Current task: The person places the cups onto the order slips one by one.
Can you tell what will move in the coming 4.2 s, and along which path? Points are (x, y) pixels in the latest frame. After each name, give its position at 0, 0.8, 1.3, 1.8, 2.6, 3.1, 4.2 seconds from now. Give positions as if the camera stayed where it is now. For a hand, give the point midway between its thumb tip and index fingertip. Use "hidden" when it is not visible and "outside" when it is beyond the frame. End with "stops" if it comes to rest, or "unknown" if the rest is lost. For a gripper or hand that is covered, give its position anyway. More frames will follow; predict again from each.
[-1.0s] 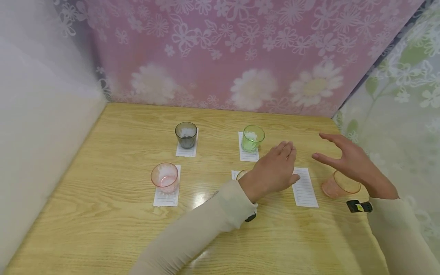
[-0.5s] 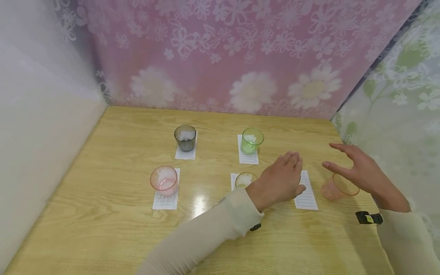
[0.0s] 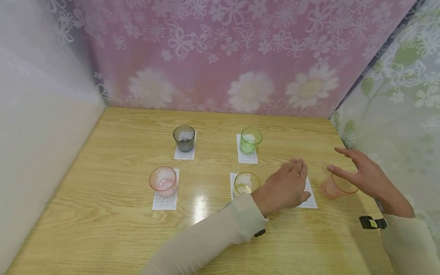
orange translucent cup: (338, 186) (338, 186) (338, 186) (338, 184) (337, 183) (328, 179) (316, 181)
left hand: (311, 180) (306, 185) (303, 187) (301, 188) (302, 189) (305, 190) unknown
right hand: (336, 157) (340, 164) (345, 169) (343, 176) (341, 177) (332, 174) (319, 177)

